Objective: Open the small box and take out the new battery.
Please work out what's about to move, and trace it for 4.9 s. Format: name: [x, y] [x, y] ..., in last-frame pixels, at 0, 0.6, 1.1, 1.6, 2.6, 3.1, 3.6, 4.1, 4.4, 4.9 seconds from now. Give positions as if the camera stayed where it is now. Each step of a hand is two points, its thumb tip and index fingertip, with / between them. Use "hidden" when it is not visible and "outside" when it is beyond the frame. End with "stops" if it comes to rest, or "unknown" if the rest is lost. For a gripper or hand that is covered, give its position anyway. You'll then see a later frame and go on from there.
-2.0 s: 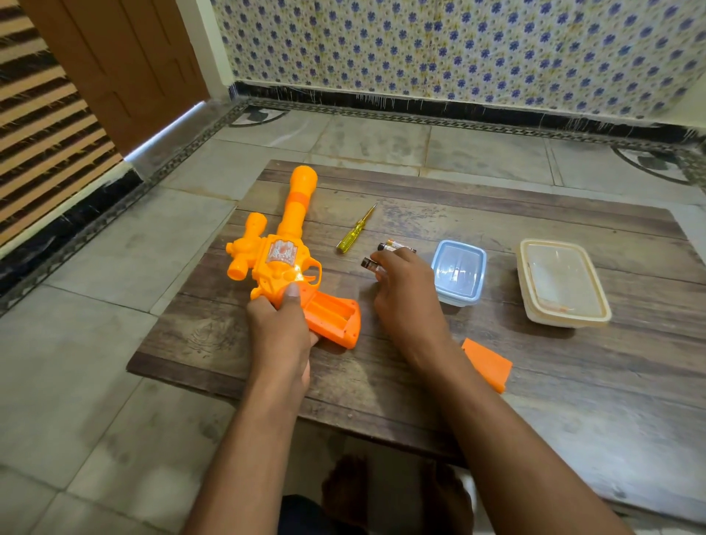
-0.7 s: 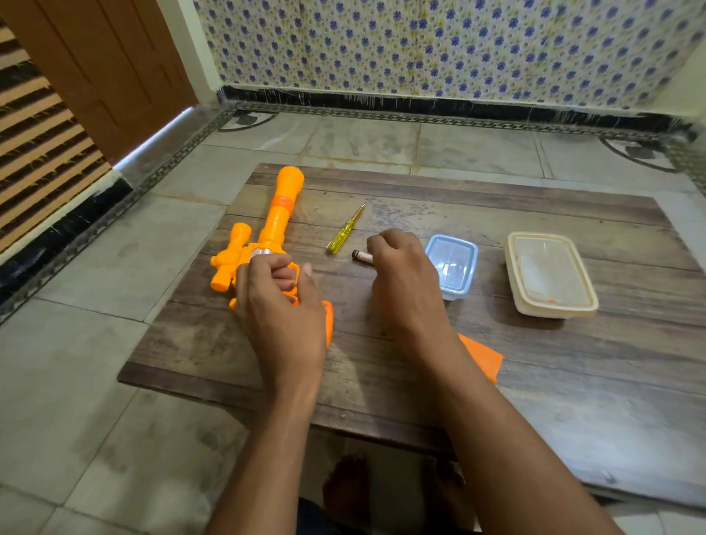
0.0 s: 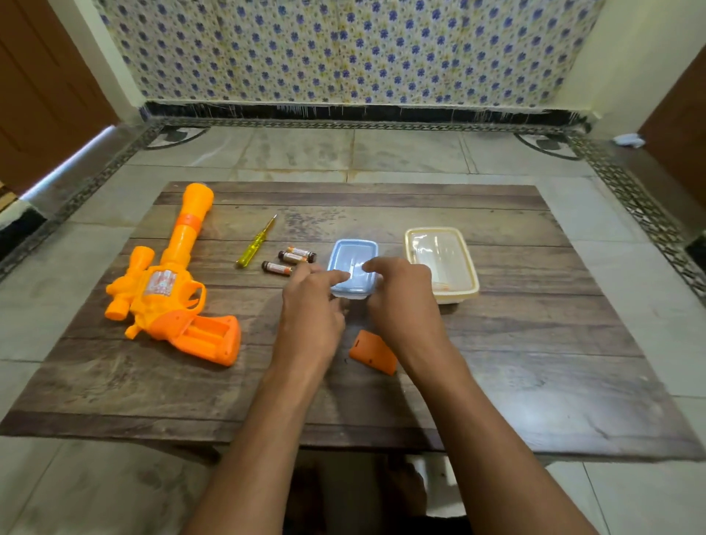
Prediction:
small white plastic box: [353, 276] [322, 254] [322, 265] [311, 273] [324, 256] [325, 261] [313, 276] [301, 279] [293, 280] [311, 263]
small blue lid: [353, 266] [313, 247] [312, 256] [298, 264] [309, 240] [307, 247] [298, 266] [284, 268] [276, 271] [249, 276]
left hand: [328, 300]/[343, 267] [293, 256]/[294, 256] [311, 250]/[311, 249] [279, 247]/[288, 256] [293, 245]/[304, 251] [288, 257]/[304, 255] [292, 246]/[301, 281] [260, 245]/[273, 286] [254, 246]/[273, 279] [194, 259]/[228, 277]
right hand: [383, 286]/[369, 260] [327, 293]/[335, 216] [325, 285]/[334, 233] [317, 304]/[319, 246] [308, 279]/[335, 235] [319, 288]/[330, 231] [317, 291]/[309, 240] [305, 296]/[302, 244] [306, 293]/[299, 245] [307, 288]/[322, 232]

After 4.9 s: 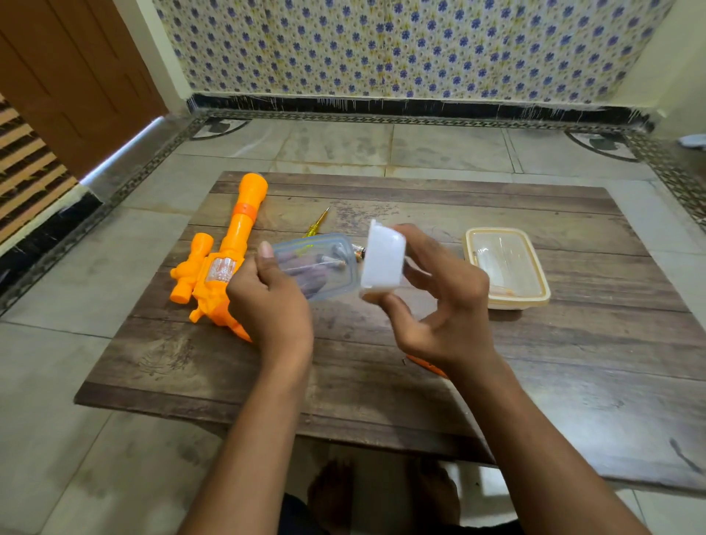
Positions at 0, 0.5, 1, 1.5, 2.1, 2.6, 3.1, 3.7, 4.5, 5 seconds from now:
small white plastic box: [383, 259] [401, 255] [399, 254] [403, 256] [406, 252] [407, 250] [406, 250] [406, 251] [405, 253] [410, 256]
small blue lid: [313, 268] [319, 267] [326, 271] [323, 272] [358, 217] [374, 209] [383, 212] stops
bunch of old AA batteries: [353, 254] [353, 254] [353, 254] [353, 254] [353, 254] [353, 254] [353, 254] [368, 257] [396, 217] [404, 261]
left hand: [262, 249]/[293, 268] [275, 259]/[290, 242] [292, 268]/[297, 245] [297, 266]/[294, 244] [330, 220]/[335, 197] [352, 205]/[357, 185] [338, 248]/[364, 230] [361, 258]/[370, 238] [383, 223]/[384, 213] [383, 245]/[402, 244]
right hand: [376, 284]/[397, 227] [386, 267]/[411, 224] [411, 274]/[420, 260] [429, 286]/[427, 290] [404, 276]/[405, 277] [392, 271]/[399, 270] [395, 275]/[396, 275] [399, 278]/[398, 271] [419, 279]/[418, 270] [422, 278]/[417, 270]

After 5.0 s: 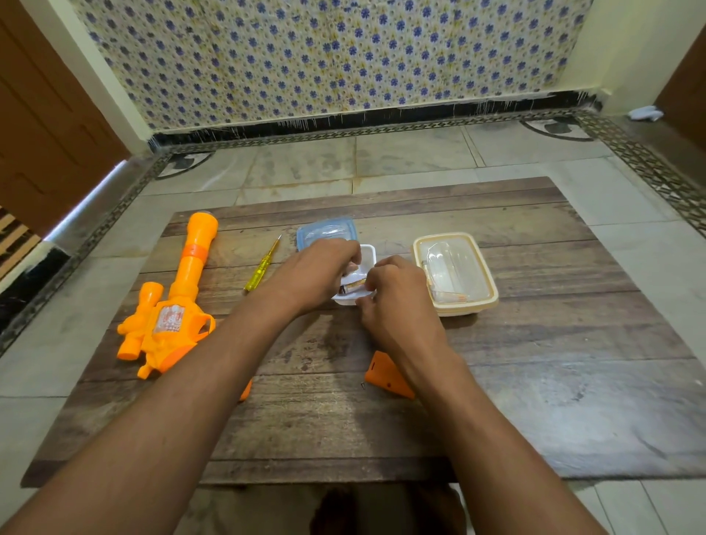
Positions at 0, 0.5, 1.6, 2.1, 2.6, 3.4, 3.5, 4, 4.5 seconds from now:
small blue lid: [327, 235] [327, 235] [345, 231] [337, 235] [345, 240] [345, 262] [345, 264] [349, 267] [350, 269]
left hand: [333, 267]/[353, 263] [354, 257]/[371, 249] [338, 247]/[347, 239] [317, 251]/[327, 237] [323, 252]/[328, 235] [323, 261]/[330, 256] [323, 261]/[332, 264] [329, 269]/[327, 245] [339, 272]/[335, 247]
right hand: [372, 296]/[368, 288] [371, 291]/[366, 282] [373, 291]/[369, 280] [369, 291]/[366, 284] [375, 252]/[381, 228] [363, 275]/[364, 258] [361, 275]/[365, 262] [372, 282]/[369, 269] [371, 281]/[363, 262]

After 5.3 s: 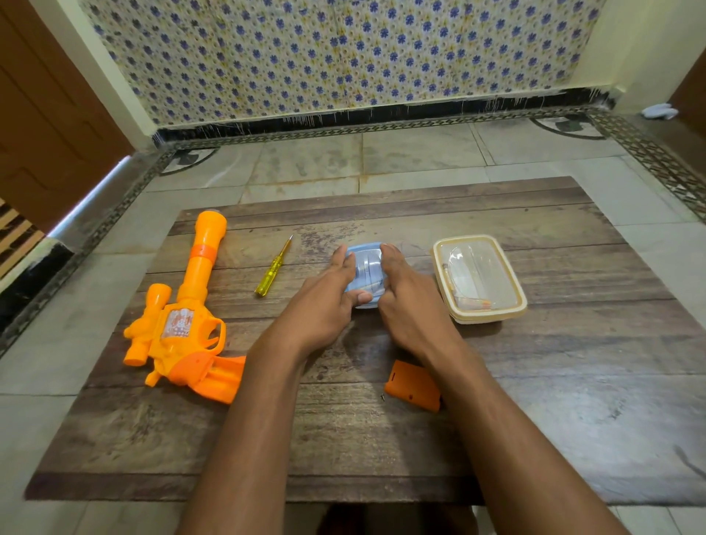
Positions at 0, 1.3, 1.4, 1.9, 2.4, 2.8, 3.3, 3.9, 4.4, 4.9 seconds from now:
small white plastic box: [365, 281] [383, 283] stops
small blue lid: [365, 274] [382, 274] stops
large white plastic box: [478, 283] [478, 283] [478, 283] [493, 282] [488, 281] [483, 276] [492, 278] [488, 280] [499, 281] [497, 289]
translucent beige lid: [479, 275] [479, 275] [479, 275] [495, 269] [487, 267] [481, 259] [488, 259] [482, 259] [487, 259] [489, 262]
left hand: [364, 291]/[354, 251] [369, 265]/[368, 239] [397, 276]/[404, 252] [438, 313]/[465, 290] [437, 306]/[456, 279] [436, 290]/[459, 267] [433, 273]/[443, 262] [478, 268]/[452, 264] [478, 252]/[448, 273] [483, 248]/[441, 280]
right hand: [379, 288]/[377, 251] [438, 257]/[426, 232] [472, 257]/[459, 231] [527, 274]/[514, 253] [452, 310]/[488, 260] [445, 287]/[517, 236] [447, 279]/[484, 252] [451, 286]/[473, 256] [450, 287]/[473, 259] [447, 294]/[475, 254]

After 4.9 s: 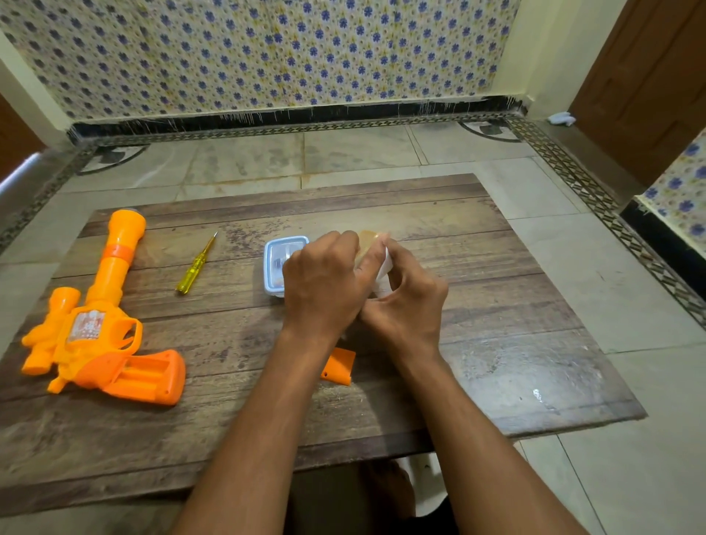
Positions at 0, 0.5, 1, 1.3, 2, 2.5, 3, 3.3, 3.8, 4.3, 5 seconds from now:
large white plastic box: [377, 268] [375, 263] [381, 257] [373, 261] [433, 251] [434, 248] [372, 241] [348, 238] [402, 270] [394, 251] [365, 271]
translucent beige lid: [368, 245] [361, 242] [364, 235] [327, 227] [358, 237] [360, 243] hidden hidden hidden hidden [366, 242]
bunch of new AA batteries: hidden hidden hidden [369, 265] [405, 250] [430, 240] [373, 238] [342, 236] [375, 268] [408, 299] [430, 290]
left hand: [378, 235]/[346, 265] [375, 227]/[343, 264] [344, 227]/[350, 232] [293, 208]/[296, 202] [340, 248]/[328, 221] [353, 262]/[342, 238] [331, 209]/[353, 226] [311, 203]/[325, 215] [418, 224]/[390, 206] [399, 205]/[395, 208] [360, 252]/[354, 245]
right hand: [353, 278]/[375, 241] [341, 276]/[366, 241] [358, 268]/[382, 246] [364, 279]/[393, 243] [410, 255]/[462, 237] [411, 255]/[463, 233] [364, 250]/[414, 240] [419, 226]/[397, 230] [401, 259]/[385, 256] [393, 261]/[382, 251] [427, 273]/[419, 258]

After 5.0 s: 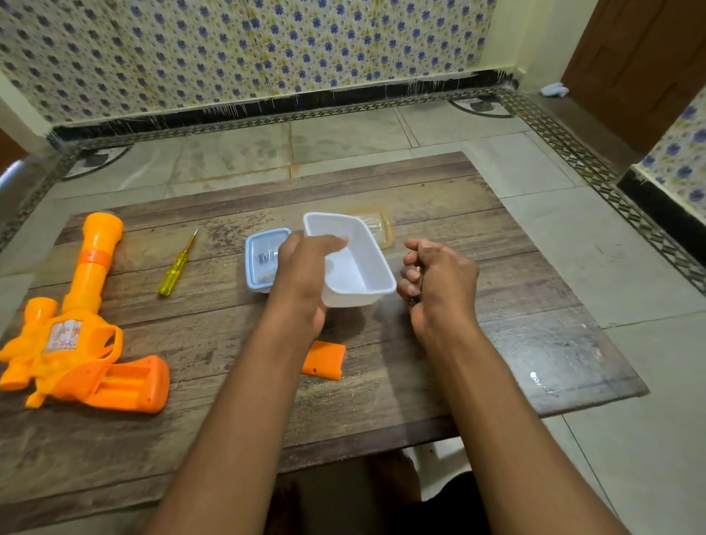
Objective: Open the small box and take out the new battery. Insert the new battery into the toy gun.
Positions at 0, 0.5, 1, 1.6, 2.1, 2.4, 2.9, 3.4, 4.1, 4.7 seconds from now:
orange toy gun: [69, 339] [69, 339] [69, 339] [69, 339] [69, 337] [80, 329] [72, 327] [98, 325] [102, 322] [109, 326]
large white plastic box: [349, 260] [368, 277] [351, 279] stops
bunch of new AA batteries: [419, 276] [438, 268] [421, 268] [343, 278] [239, 319] [231, 315] [220, 307] [193, 312] [182, 336] [159, 345]
left hand: [343, 241]/[338, 233] [345, 244]/[333, 251] [331, 239]/[317, 232] [208, 277]/[202, 263] [124, 357]/[38, 380] [122, 340]/[24, 369] [108, 327]/[29, 380] [126, 327]/[66, 371] [126, 328]/[67, 370] [133, 331]/[134, 323]
right hand: [416, 258]/[406, 243] [432, 252]/[420, 234] [410, 236]/[399, 229] [331, 256]/[315, 237] [222, 307]/[225, 310] [220, 302]/[207, 308] [213, 295]/[217, 301] [182, 306]/[187, 312] [158, 335]/[171, 333] [128, 345]/[163, 342]

